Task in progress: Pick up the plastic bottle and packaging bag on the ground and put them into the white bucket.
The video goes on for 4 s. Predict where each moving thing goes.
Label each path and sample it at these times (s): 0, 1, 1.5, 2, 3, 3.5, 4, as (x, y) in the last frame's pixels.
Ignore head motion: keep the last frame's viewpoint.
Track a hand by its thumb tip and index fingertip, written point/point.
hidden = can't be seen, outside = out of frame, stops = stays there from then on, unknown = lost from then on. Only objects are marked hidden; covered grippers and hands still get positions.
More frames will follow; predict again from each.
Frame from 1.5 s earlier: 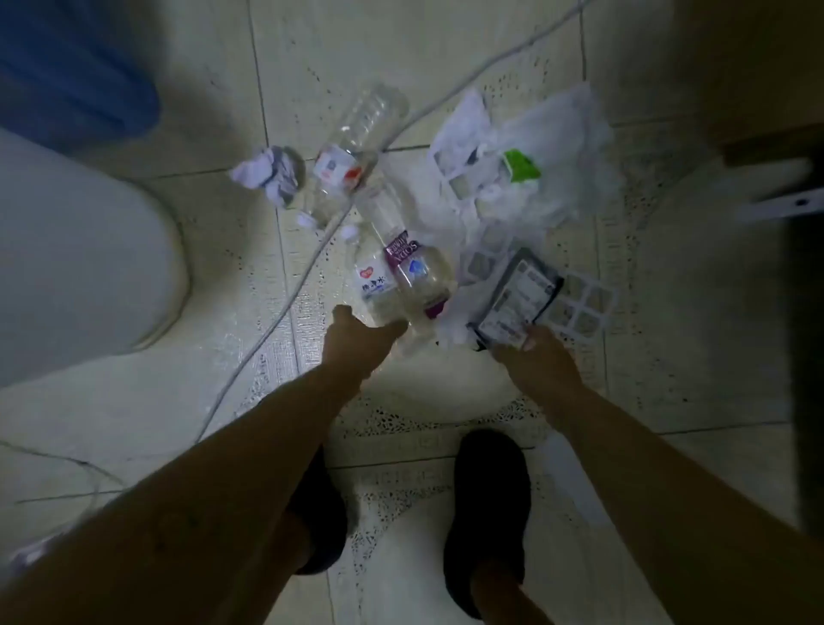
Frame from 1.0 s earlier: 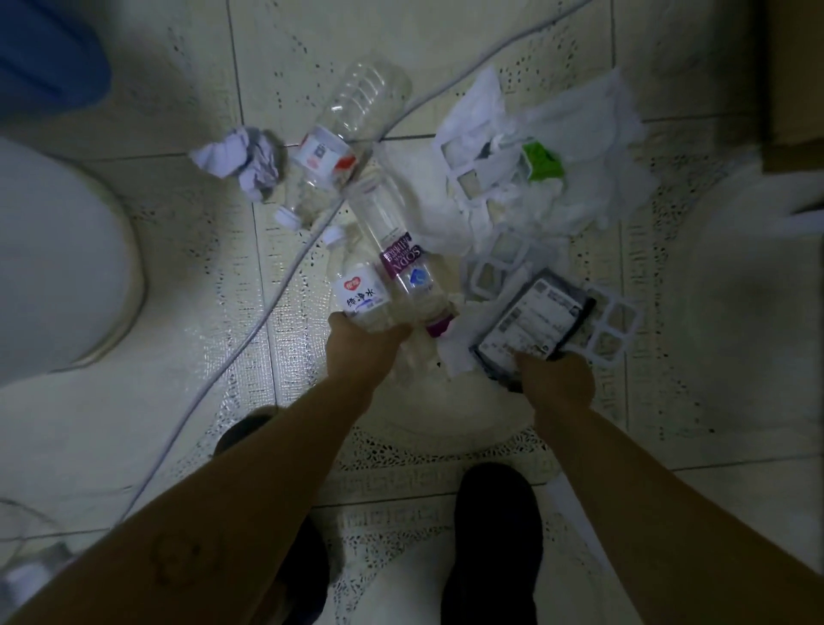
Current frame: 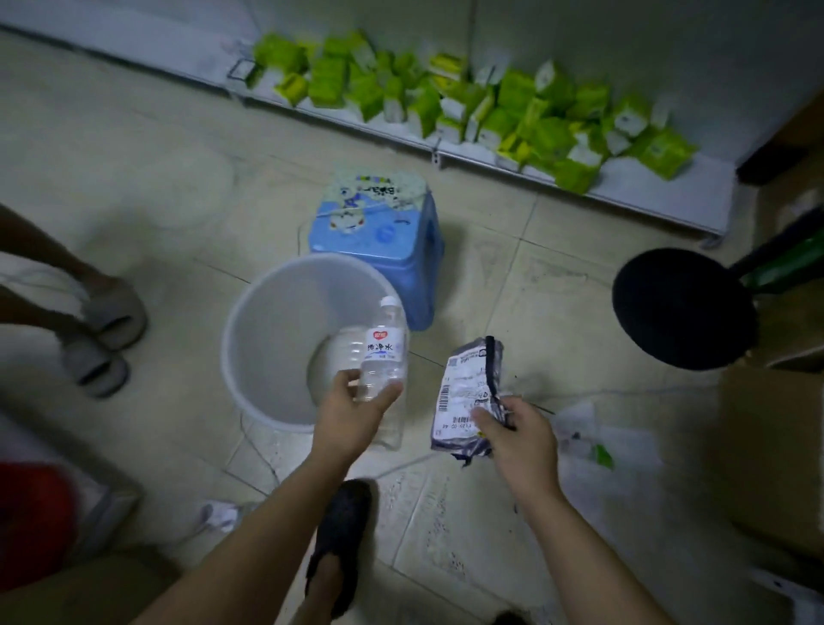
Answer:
clear water bottle with heart logo: (382, 361) (345, 355) stops
black packaging bag with white label: (466, 397) (367, 384) stops
thin white tissue: outside outside outside outside outside outside (519, 408)
left hand: (398, 379)/(367, 370) (301, 352)/(281, 337) (506, 433)/(501, 387) outside/(690, 593) outside outside (504, 417)/(502, 421)
right hand: (473, 411)/(479, 412) (341, 357)/(356, 340) (542, 483)/(571, 474) outside outside outside (641, 489)/(656, 474)

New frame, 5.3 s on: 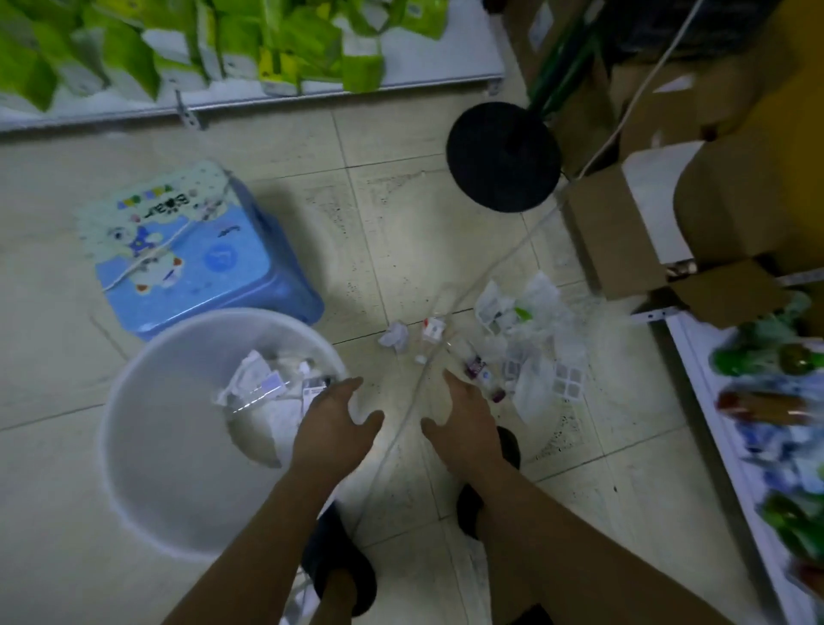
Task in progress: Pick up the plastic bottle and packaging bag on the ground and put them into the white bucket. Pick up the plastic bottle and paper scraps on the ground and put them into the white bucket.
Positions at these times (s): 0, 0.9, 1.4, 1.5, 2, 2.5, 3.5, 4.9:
crumpled paper ball: (394, 336) (394, 336) (402, 342) (404, 336) (360, 311) (184, 463) hidden hidden
clear bottle with purple label and cap: (475, 367) (475, 367) (465, 356) (472, 354) (428, 304) (295, 409) hidden hidden
clear bottle with red and white label: (435, 323) (435, 323) (435, 323) (435, 323) (435, 323) (435, 323) (435, 323) (464, 271)
small white paper scrap: hidden (483, 334) (483, 334) (483, 334) (483, 334) (483, 334) (483, 334) (516, 272)
left hand: (383, 410)/(361, 376) (427, 338)/(415, 323) (404, 342)/(402, 337) (406, 335)/(403, 331) (367, 313)/(358, 297) (218, 471)/(188, 450) (526, 328)/(508, 307) (489, 273)/(446, 243)
right hand: (419, 416)/(447, 369) (469, 376)/(476, 358) (459, 364)/(472, 355) (459, 358)/(472, 349) (426, 298)/(432, 285) (269, 400)/(293, 378) (555, 343)/(569, 334) (522, 275)/(513, 275)

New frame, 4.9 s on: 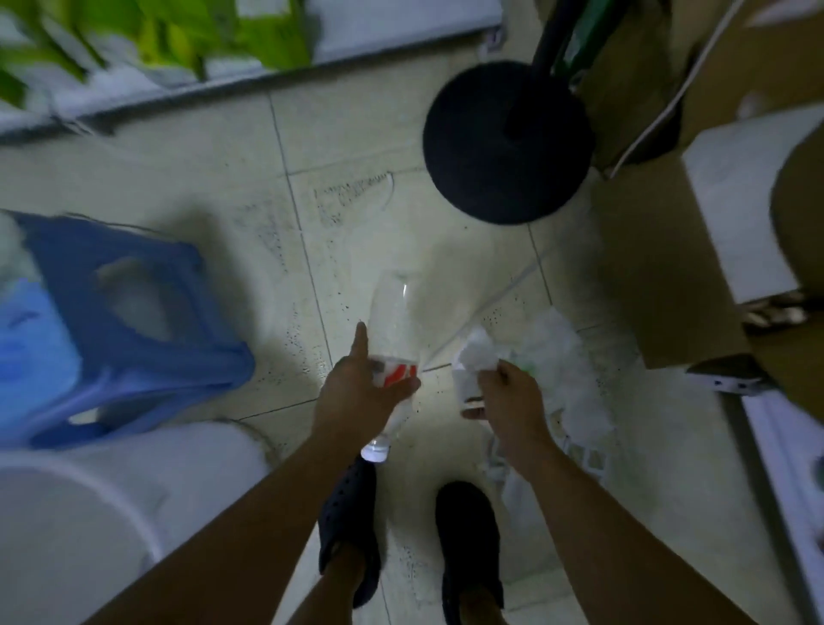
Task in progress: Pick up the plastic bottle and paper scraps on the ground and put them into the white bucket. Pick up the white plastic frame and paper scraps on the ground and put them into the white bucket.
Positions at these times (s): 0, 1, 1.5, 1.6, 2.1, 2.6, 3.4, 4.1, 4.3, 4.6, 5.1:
clear bottle with red and white label: (390, 361) outside hidden hidden hidden hidden hidden hidden hidden hidden hidden
small white paper scrap: (474, 362) outside hidden hidden hidden hidden hidden hidden hidden hidden hidden
large white tissue: (539, 472) (539, 472) (539, 472) (539, 472) (539, 472) (539, 472) (549, 450) (198, 556) outside outside hidden
left hand: (418, 377)/(358, 319) outside outside outside outside/(557, 579) (542, 520)/(547, 474) (527, 433)/(537, 438) (99, 574)/(129, 541) outside outside (539, 473)/(542, 406)
right hand: (481, 371)/(468, 367) outside outside outside outside/(645, 575) (583, 508)/(606, 459) (603, 463)/(586, 464) (250, 519)/(244, 526) outside outside (560, 458)/(601, 385)

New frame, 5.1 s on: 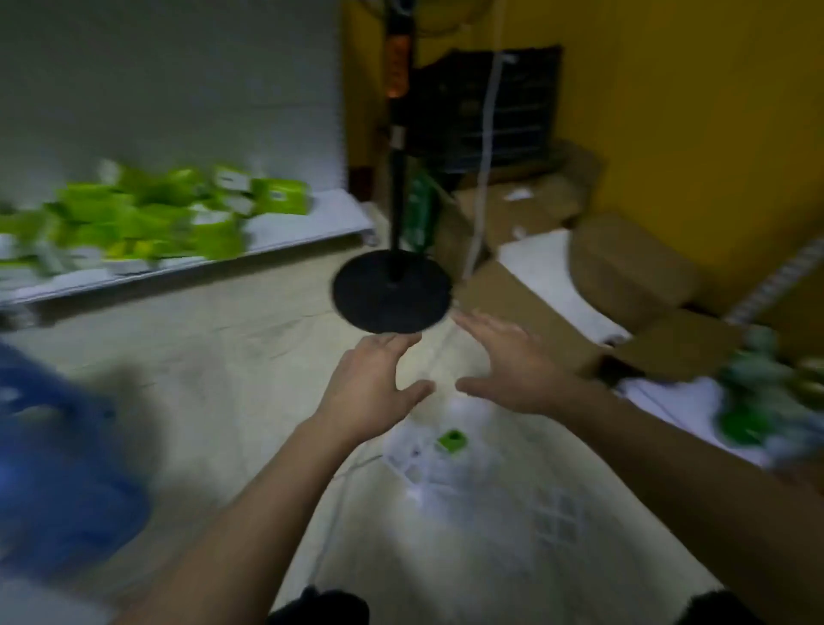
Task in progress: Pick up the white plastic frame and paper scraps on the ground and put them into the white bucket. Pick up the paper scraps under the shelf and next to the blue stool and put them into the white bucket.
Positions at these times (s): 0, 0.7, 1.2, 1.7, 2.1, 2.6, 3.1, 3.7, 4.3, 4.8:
white plastic grid frame: (558, 515) (558, 515) (558, 515) (571, 535) (597, 499) (237, 461) hidden hidden hidden hidden
white tissue piece: outside outside outside (681, 607) (675, 580) (320, 446) outside hidden hidden hidden
left hand: (435, 379)/(420, 328) outside outside/(652, 613) (575, 554)/(567, 527) (597, 509)/(596, 514) (216, 465)/(226, 469) outside (231, 523)/(126, 403) (711, 440)/(676, 372) outside
right hand: (454, 377)/(455, 304) outside outside outside/(642, 600) (677, 565)/(663, 565) (326, 434)/(321, 465) outside (252, 435)/(220, 302) (682, 424)/(697, 359) outside

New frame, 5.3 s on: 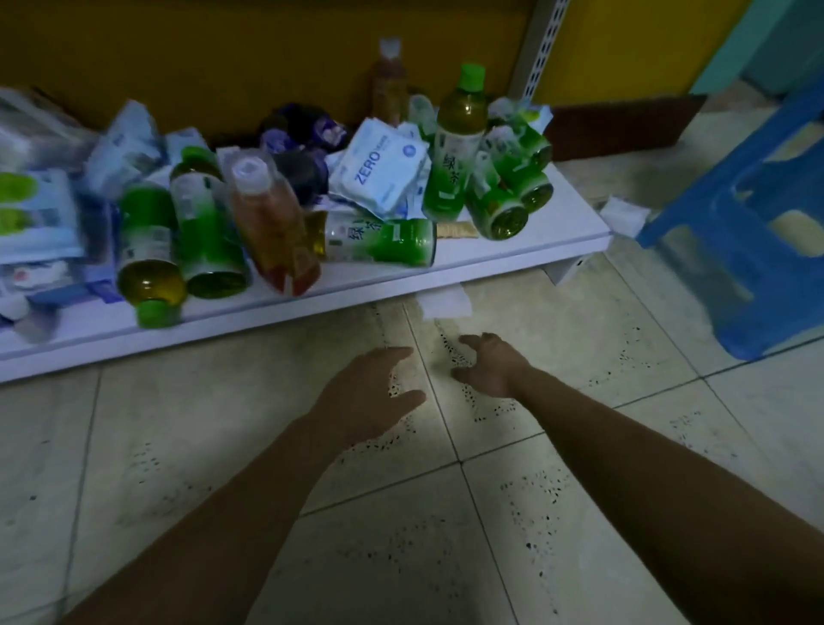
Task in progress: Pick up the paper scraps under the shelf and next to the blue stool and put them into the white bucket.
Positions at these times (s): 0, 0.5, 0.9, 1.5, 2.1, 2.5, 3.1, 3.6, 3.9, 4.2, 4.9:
white tissue strip: (444, 303) (437, 308) (554, 306) (753, 173) (724, 218) (766, 221) outside hidden outside outside outside
folded white tissue: (623, 216) (623, 216) (623, 216) (623, 216) (630, 213) (667, 220) outside hidden outside outside outside
left hand: (426, 390)/(412, 342) (434, 365)/(420, 333) (566, 286)/(561, 266) (677, 191)/(675, 171) (621, 234)/(622, 225) (662, 212)/(668, 213) outside outside outside outside outside
right hand: (449, 370)/(463, 333) (442, 345)/(437, 332) (564, 317)/(552, 321) (783, 179)/(773, 207) (732, 236)/(728, 227) (761, 239)/(759, 226) outside unknown

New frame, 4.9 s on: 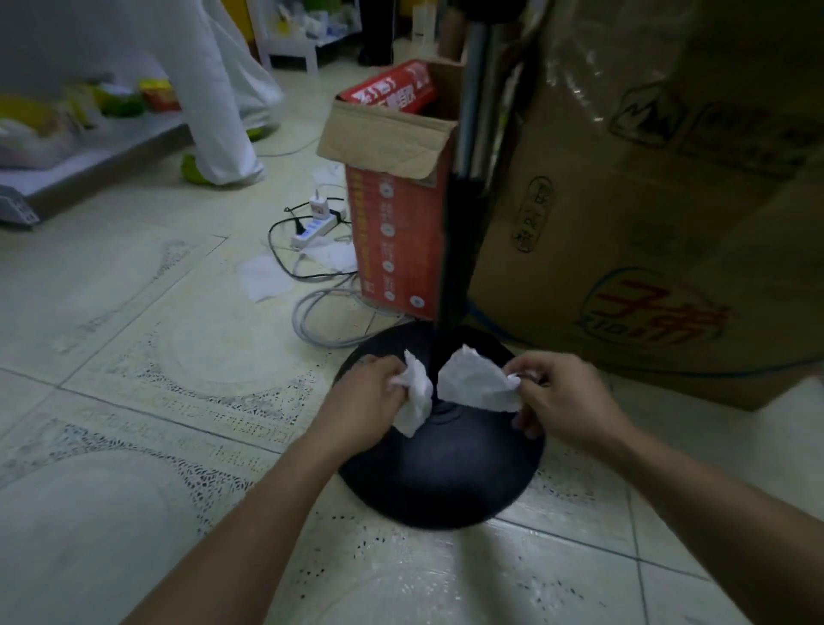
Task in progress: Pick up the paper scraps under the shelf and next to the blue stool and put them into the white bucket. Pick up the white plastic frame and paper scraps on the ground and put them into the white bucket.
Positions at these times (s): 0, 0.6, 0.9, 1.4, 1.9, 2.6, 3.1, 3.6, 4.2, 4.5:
white tissue strip: (476, 383) outside outside hidden outside hidden hidden hidden hidden hidden
folded white tissue: (413, 393) outside hidden outside outside hidden hidden hidden hidden hidden
left hand: (402, 382)/(405, 390) outside outside outside outside unknown
right hand: (517, 375)/(501, 385) outside unknown

